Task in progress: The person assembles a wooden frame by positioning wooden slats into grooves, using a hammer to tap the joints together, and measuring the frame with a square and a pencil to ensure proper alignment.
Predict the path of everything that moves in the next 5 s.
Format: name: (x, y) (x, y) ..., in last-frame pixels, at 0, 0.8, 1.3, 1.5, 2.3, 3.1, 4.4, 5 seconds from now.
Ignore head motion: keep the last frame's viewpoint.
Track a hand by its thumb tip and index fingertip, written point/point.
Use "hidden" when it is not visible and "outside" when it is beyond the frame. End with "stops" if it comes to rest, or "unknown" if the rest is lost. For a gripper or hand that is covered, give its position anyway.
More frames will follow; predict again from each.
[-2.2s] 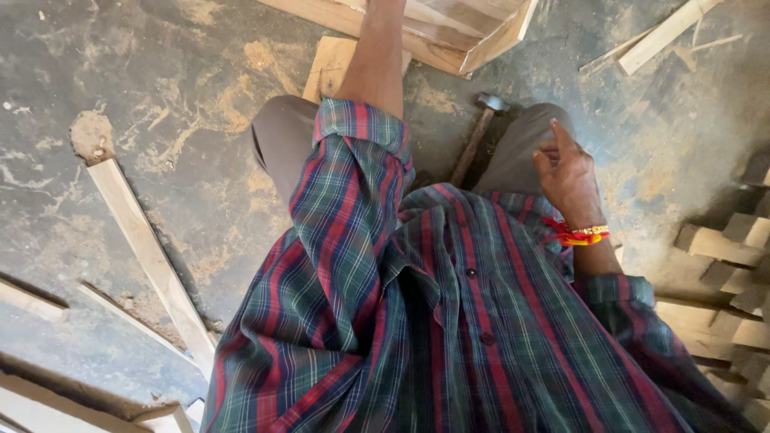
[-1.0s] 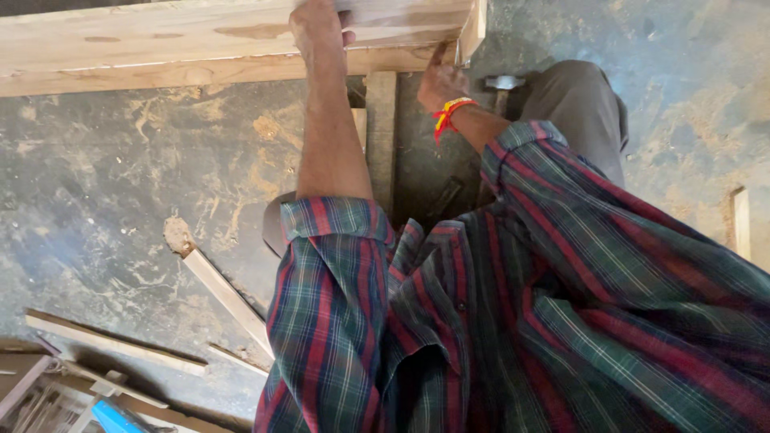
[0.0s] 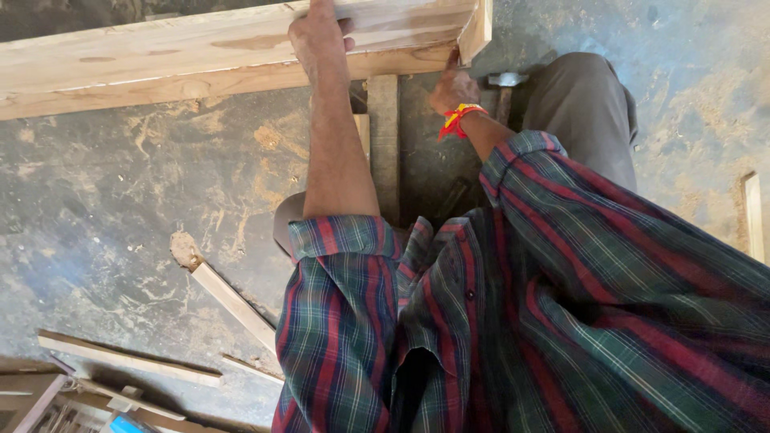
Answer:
long wooden frame: (253, 55) (251, 50) (265, 42) (266, 43) (266, 42) (256, 45) (247, 45) (277, 40)
left hand: outside/(333, 12) outside/(332, 9) outside/(335, 5) outside/(335, 7) outside/(334, 11) outside/(331, 7) outside/(325, 0) outside
right hand: (439, 91)/(463, 42) (492, 62)/(487, 44) (470, 63)/(461, 32) (470, 74)/(459, 44) (482, 66)/(466, 42) (485, 71)/(471, 38) (482, 65)/outside outside

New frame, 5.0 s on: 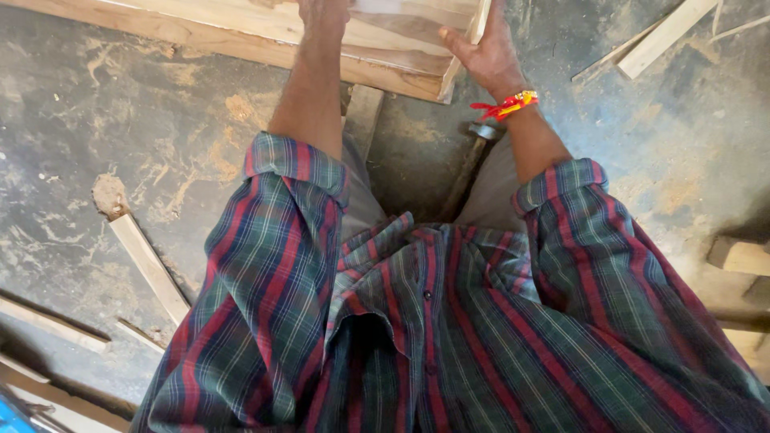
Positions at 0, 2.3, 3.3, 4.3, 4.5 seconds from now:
long wooden frame: (277, 26) (295, 54) (335, 32) (422, 94) (422, 94)
left hand: outside (369, 120)/(368, 115) (390, 82)/(390, 77) (367, 140)/(363, 116) (367, 158)/(352, 128)
right hand: (443, 34)/outside (489, 48)/(472, 51) (486, 112)/(486, 107) (596, 196)/(592, 201) (593, 229)/(583, 227)

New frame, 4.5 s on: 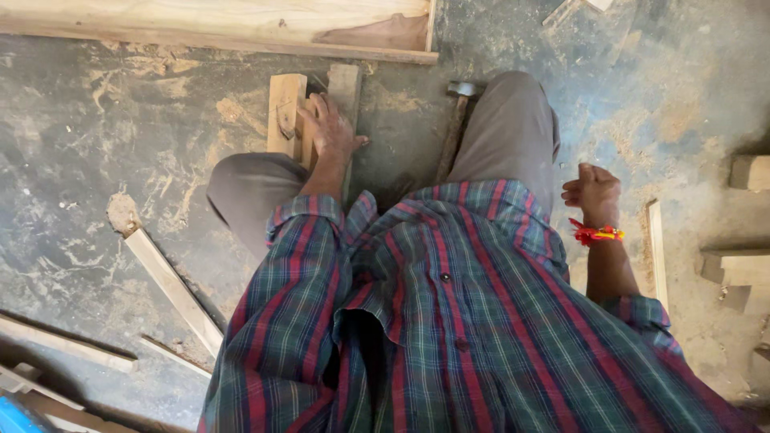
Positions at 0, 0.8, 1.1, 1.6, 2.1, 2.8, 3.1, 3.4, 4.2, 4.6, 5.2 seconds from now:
long wooden frame: (241, 22) (241, 22) (241, 22) (241, 22) (241, 22) (241, 22) (241, 22) (241, 22) (241, 22) (289, 2) outside
metal try square: (397, 190) (397, 190) (397, 190) (404, 190) (359, 160) outside (336, 5) outside (398, 9) (406, 19) (417, 16)
left hand: (353, 136)/(335, 109) (359, 151)/(359, 151) (400, 208)/(387, 188) (398, 207)/(386, 191) (358, 159)/(348, 140) outside outside outside (391, 44)/(384, 39) (394, 45)/(389, 42) (406, 38)/(397, 37)
right hand: (588, 163)/(579, 166) (559, 195)/(556, 189) (560, 177)/(568, 172) (580, 174)/(573, 178) (556, 166)/(552, 165) (582, 189)/(583, 183) (579, 208)/(586, 201) (556, 171)/(573, 158) (412, 19)/(415, 9) (443, 58)/(447, 50) (428, 60)/(434, 44)

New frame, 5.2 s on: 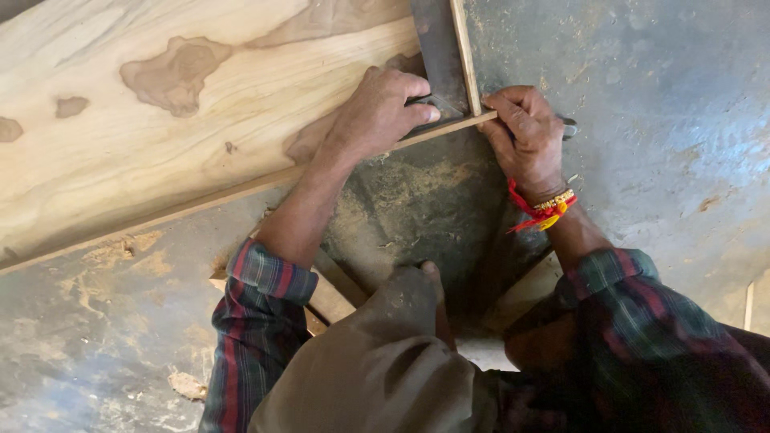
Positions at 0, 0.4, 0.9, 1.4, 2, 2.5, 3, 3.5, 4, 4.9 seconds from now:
long wooden frame: (229, 102) (224, 104) (209, 102) (214, 112) (211, 115) (204, 102) (204, 97) (203, 96) (203, 102) (194, 102)
metal try square: (442, 66) (440, 69) (434, 50) (439, 73) (440, 75) (443, 78) (444, 83) (447, 81) (440, 82) (441, 71)
hammer with wooden handle: (505, 235) (505, 235) (505, 235) (505, 235) (505, 235) (513, 207) (559, 205) (541, 214) (531, 214) (492, 195)
left hand: (436, 113)/(417, 109) (435, 114)/(410, 115) (437, 121)/(418, 106) (435, 147)/(420, 89) (422, 133)/(418, 98) (416, 129)/(415, 95) (417, 130)/(416, 96) (425, 133)/(419, 89) stops
right hand: (480, 120)/(486, 96) (479, 121)/(484, 99) (479, 125)/(484, 102) (479, 122)/(484, 101) (480, 122)/(486, 98) (534, 139)/(576, 115) (555, 166)/(573, 136) (528, 161)/(558, 105) (509, 166)/(542, 113) (496, 158)/(528, 139)

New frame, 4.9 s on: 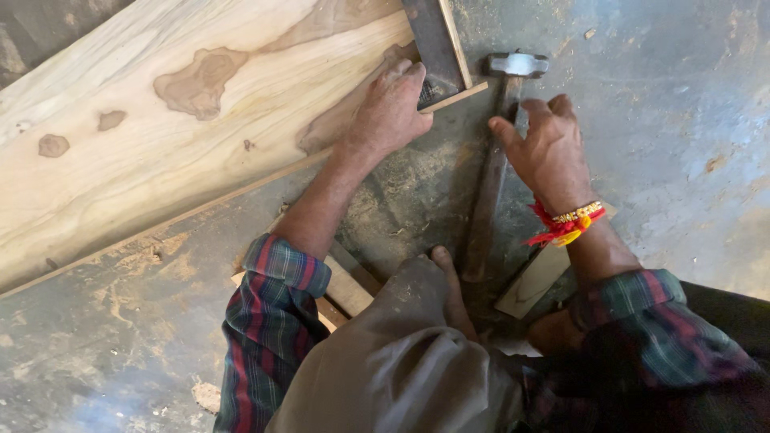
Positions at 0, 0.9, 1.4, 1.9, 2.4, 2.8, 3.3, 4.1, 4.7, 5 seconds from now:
long wooden frame: (217, 120) (212, 126) (222, 124) (227, 125) (233, 128) (224, 130) (238, 82) (248, 86) (254, 96) (249, 115)
metal try square: (437, 54) (434, 46) (445, 62) (446, 65) (438, 85) (446, 111) (485, 139) (490, 146) (445, 114) (441, 97)
left hand: (426, 114)/(420, 76) (415, 97)/(414, 88) (428, 96)/(427, 98) (428, 95)/(424, 86) (425, 98)/(421, 93) (423, 102)/(419, 100) (419, 102)/(414, 103) (416, 97)/(414, 95) stops
right hand: (495, 125)/(524, 106) (479, 83)/(477, 75) (480, 83)/(480, 77) (484, 84)/(479, 73) (484, 100)/(484, 74) (483, 101)/(483, 77) (477, 93)/(488, 63) (480, 91)/(486, 60) (481, 91)/(488, 70) (479, 94)/(482, 78)

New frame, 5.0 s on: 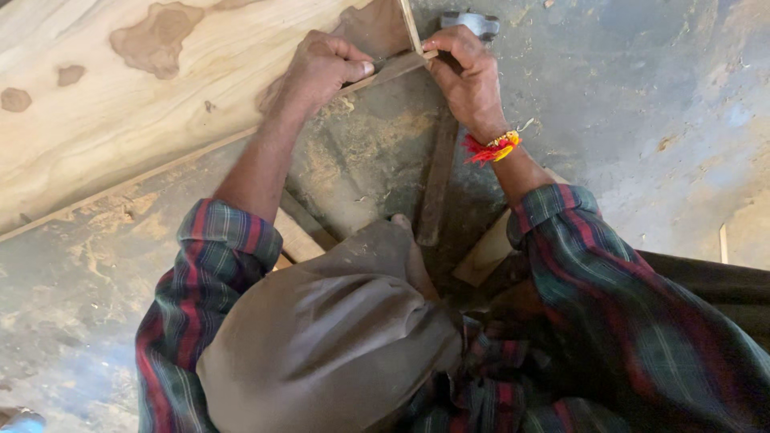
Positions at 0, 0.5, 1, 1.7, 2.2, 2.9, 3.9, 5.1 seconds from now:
long wooden frame: (192, 78) (181, 86) (173, 86) (168, 95) (164, 95) (169, 90) (164, 95) (150, 105)
metal try square: (397, 67) (410, 61) (395, 61) (403, 62) (398, 57) (397, 63) (396, 53) (393, 44)
left hand: (369, 71)/(365, 67) (370, 68)/(367, 64) (369, 71)/(367, 66) (371, 70)/(368, 65) (372, 72)/(371, 68) (384, 88)/(368, 72) (392, 86)/(377, 72) (408, 78)/(382, 72)

